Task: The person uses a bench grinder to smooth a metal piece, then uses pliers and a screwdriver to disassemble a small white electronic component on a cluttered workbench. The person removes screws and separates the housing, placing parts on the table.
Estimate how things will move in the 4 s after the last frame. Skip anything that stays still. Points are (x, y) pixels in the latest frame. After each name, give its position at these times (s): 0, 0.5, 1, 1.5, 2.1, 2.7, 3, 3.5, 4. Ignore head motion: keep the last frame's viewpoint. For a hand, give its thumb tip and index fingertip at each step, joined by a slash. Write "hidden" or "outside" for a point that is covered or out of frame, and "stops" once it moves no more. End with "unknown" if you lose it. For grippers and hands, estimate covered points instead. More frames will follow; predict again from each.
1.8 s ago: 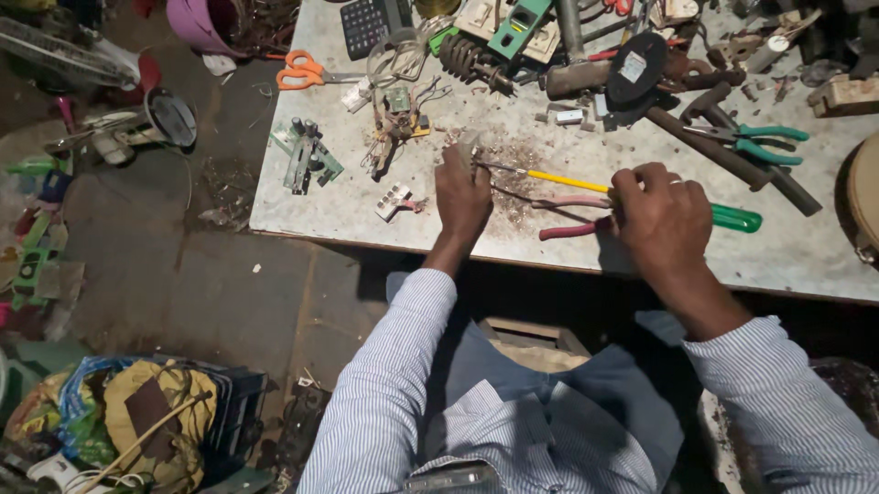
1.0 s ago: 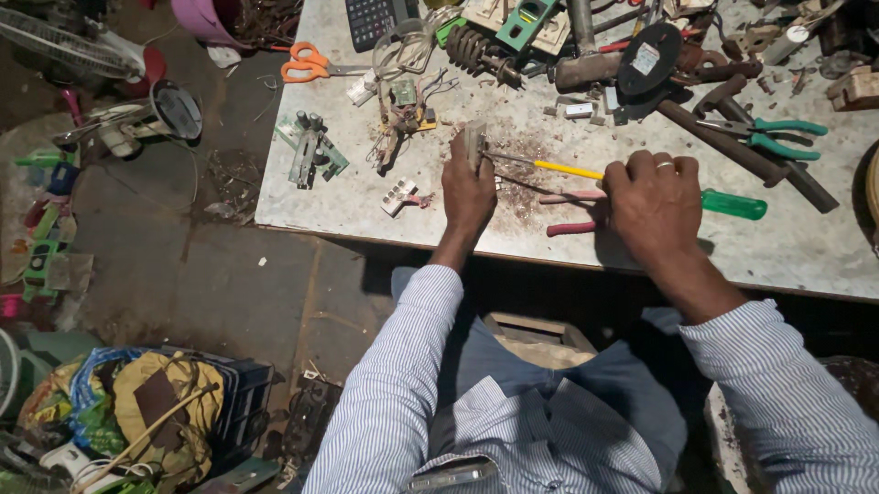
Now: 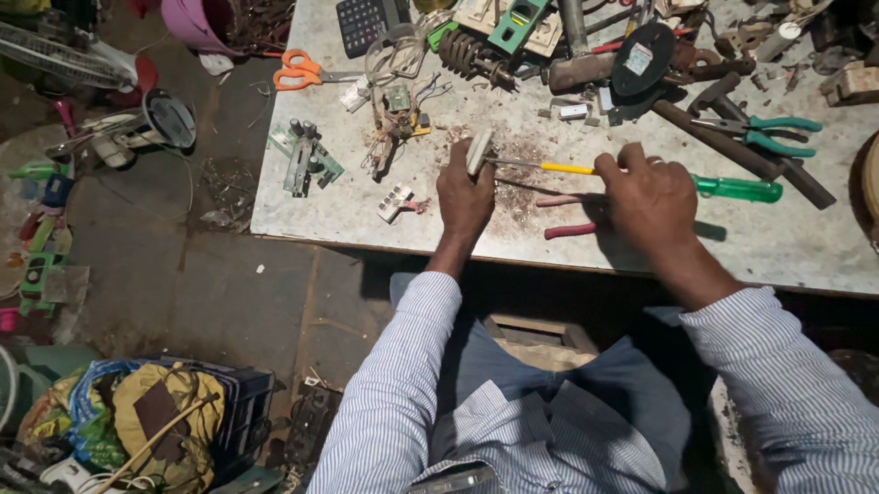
yellow-shaft screwdriver with green handle: (618, 176) (641, 168) (780, 170) (632, 156) (586, 226) (571, 228) (573, 230) (565, 229) (566, 235)
small white electrical switch: (479, 151) (478, 152) (460, 144) stops
left hand: (487, 160)/(475, 140) (486, 154)/(473, 147) (473, 151)/(455, 144) (471, 160)/(457, 133) (473, 156)/(454, 138) (473, 158)/(459, 144) (475, 158)/(462, 144) (477, 153)/(460, 142) (467, 165)/(460, 138)
right hand: (608, 187)/(608, 170) (639, 176)/(647, 163) (709, 188)/(718, 179) (639, 210)/(650, 184) (620, 263)/(621, 238) (608, 268)/(609, 244) (610, 268)/(611, 246) (617, 277)/(621, 252) (616, 270)/(594, 275)

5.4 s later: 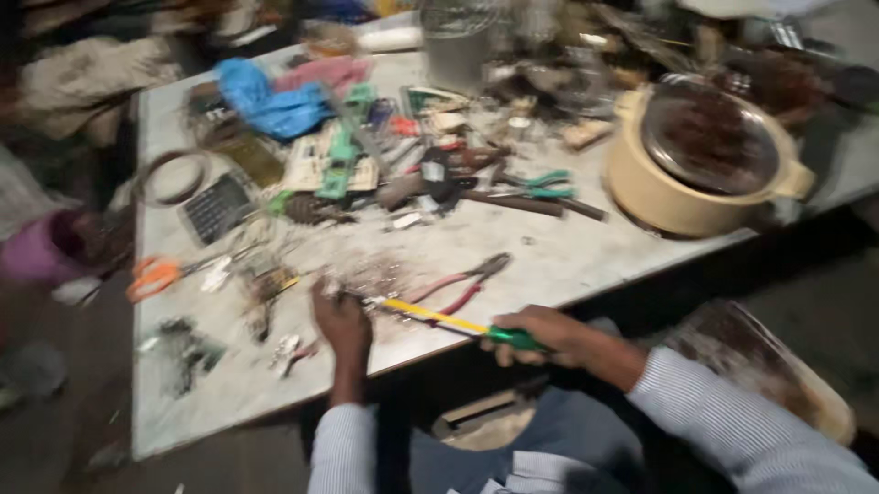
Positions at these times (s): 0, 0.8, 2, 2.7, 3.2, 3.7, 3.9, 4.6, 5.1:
yellow-shaft screwdriver with green handle: (446, 321) (451, 305) (438, 265) (440, 261) (445, 257) (450, 258) (455, 258) (446, 256) (445, 255)
small white electrical switch: (334, 290) (337, 307) (354, 318) stops
left hand: (346, 294)/(329, 271) (354, 309)/(327, 296) (369, 314)/(341, 306) stops
right hand: (496, 320)/(490, 343) (519, 316)/(516, 295) (471, 261)/(471, 248) (455, 265)/(456, 260) (451, 264)/(446, 260) (449, 268)/(449, 262) (454, 265)/(456, 264) (440, 270)/(443, 262) (436, 274)/(440, 262)

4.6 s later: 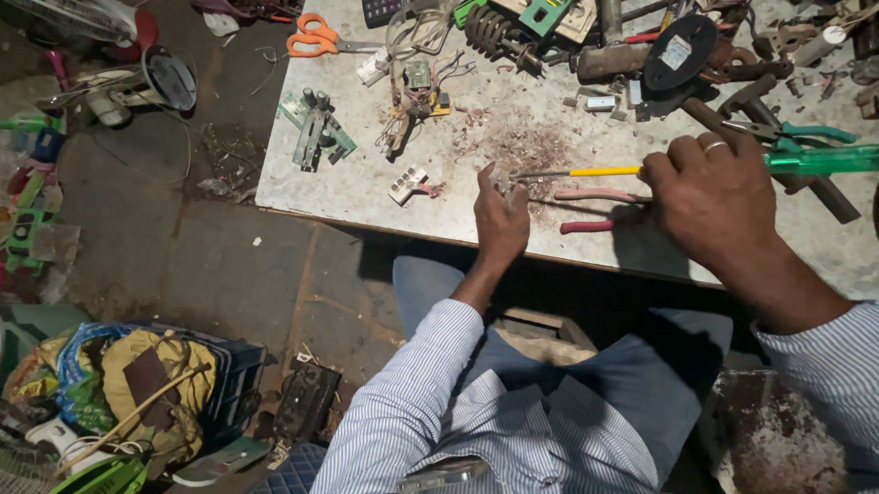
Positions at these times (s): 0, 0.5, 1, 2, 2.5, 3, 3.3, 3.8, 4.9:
yellow-shaft screwdriver with green handle: (689, 167) (683, 167) (686, 172) (666, 167) stops
small white electrical switch: (503, 182) (501, 182) (506, 178) (499, 173) (505, 171) (512, 172) stops
left hand: (522, 186)/(497, 163) (522, 183)/(495, 162) (525, 182)/(498, 161) (504, 176)/(494, 152) (520, 180)/(496, 153) (521, 182)/(500, 156) (519, 180)/(499, 155) (519, 181)/(500, 155) (528, 179)/(506, 151)
right hand: (651, 180)/(662, 172) (639, 180)/(654, 170) (641, 183)/(650, 171) (630, 172)/(639, 156) (570, 179)/(575, 172) (535, 177)/(539, 170) (533, 176)/(536, 168) (531, 167)/(531, 161) (533, 161)/(535, 158)

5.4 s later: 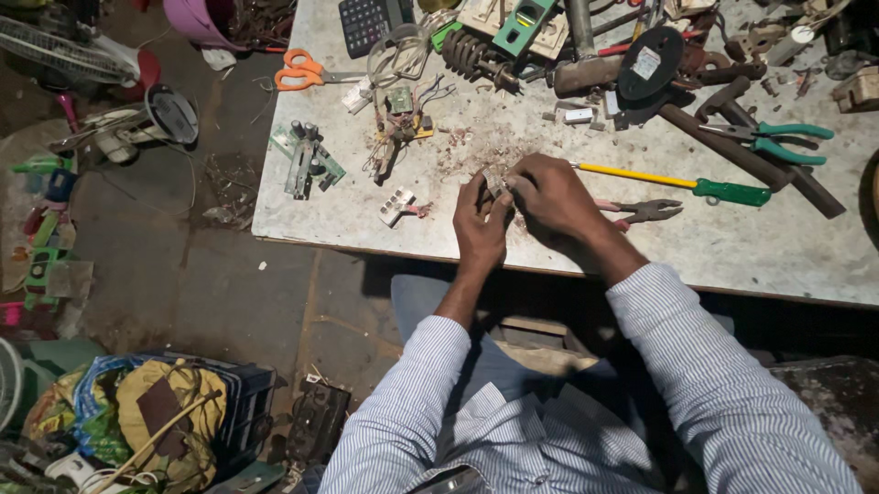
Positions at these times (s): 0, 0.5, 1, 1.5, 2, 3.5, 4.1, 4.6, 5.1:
small white electrical switch: (497, 184) (497, 183) (496, 188) (486, 191) (488, 217) (522, 264) (523, 277) (516, 279) (523, 271)
left hand: (509, 197)/(486, 173) (508, 197)/(486, 171) (504, 196)/(484, 170) (471, 190)/(476, 176) (464, 206)/(485, 196) (530, 301)/(522, 227) (538, 292)/(533, 237) (529, 284)/(522, 237) (533, 280)/(525, 235)
right hand: (511, 180)/(515, 179) (510, 181)/(516, 179) (518, 177)/(520, 165) (600, 193)/(605, 184) (600, 252)/(610, 236) (548, 260)/(536, 232) (554, 260)/(542, 250) (543, 275)/(521, 257) (534, 248)/(533, 240)

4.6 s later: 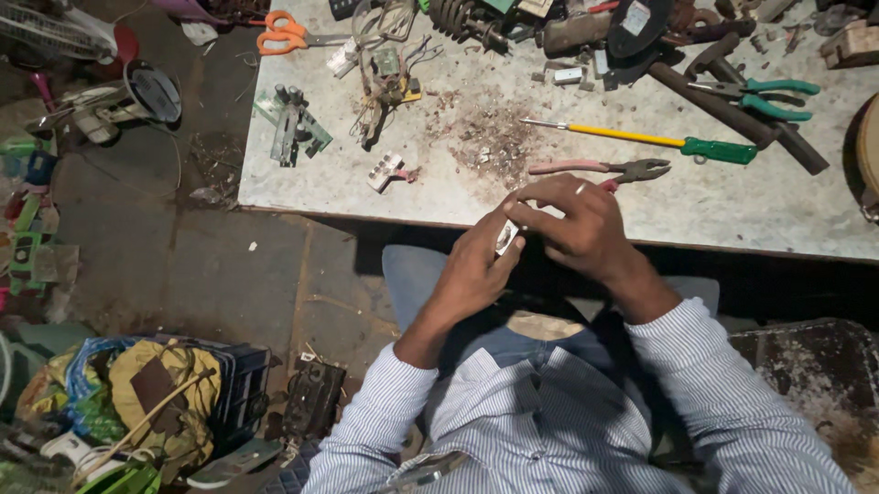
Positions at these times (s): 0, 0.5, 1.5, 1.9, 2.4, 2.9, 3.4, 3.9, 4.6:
yellow-shaft screwdriver with green handle: (639, 137) (639, 137) (639, 137) (640, 144) (690, 134) (595, 253) (581, 248) stops
small white electrical switch: (508, 235) (515, 227) (494, 199) (494, 204) (469, 159) stops
left hand: (521, 240)/(514, 194) (525, 236)/(517, 192) (500, 221)/(502, 172) (503, 229)/(505, 174) (476, 175)/(468, 134) (494, 164)/(466, 127) (495, 164)/(466, 142) stops
right hand: (535, 230)/(513, 209) (526, 203)/(525, 194) (682, 154)/(702, 118) (703, 166)/(714, 152) (728, 184)/(746, 168) (644, 300)/(643, 271) (628, 299)/(626, 270) (624, 299)/(622, 271) (621, 299)/(620, 272)

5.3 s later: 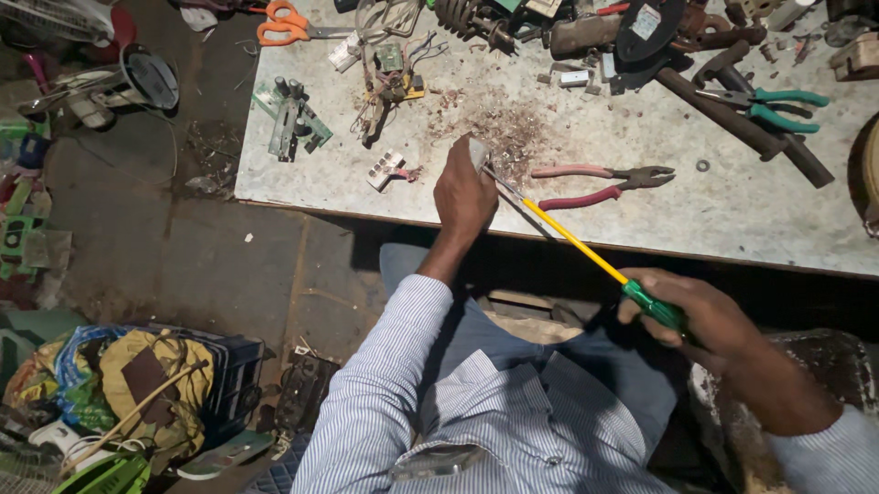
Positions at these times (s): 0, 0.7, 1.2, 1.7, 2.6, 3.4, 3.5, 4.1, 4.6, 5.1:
yellow-shaft screwdriver with green handle: (585, 248) (592, 240) (590, 243) (584, 244) (586, 240) (601, 235) (602, 232) (603, 235) (605, 233) (606, 227)
right hand: (649, 281)/(619, 278) (647, 283)/(641, 257) (642, 284)/(644, 274) (649, 278)/(630, 292) (646, 281)/(642, 278) (656, 273)/(650, 270) (654, 279)/(656, 255) (665, 265)/(662, 284) (668, 266)/(663, 267) (661, 278)/(662, 240)

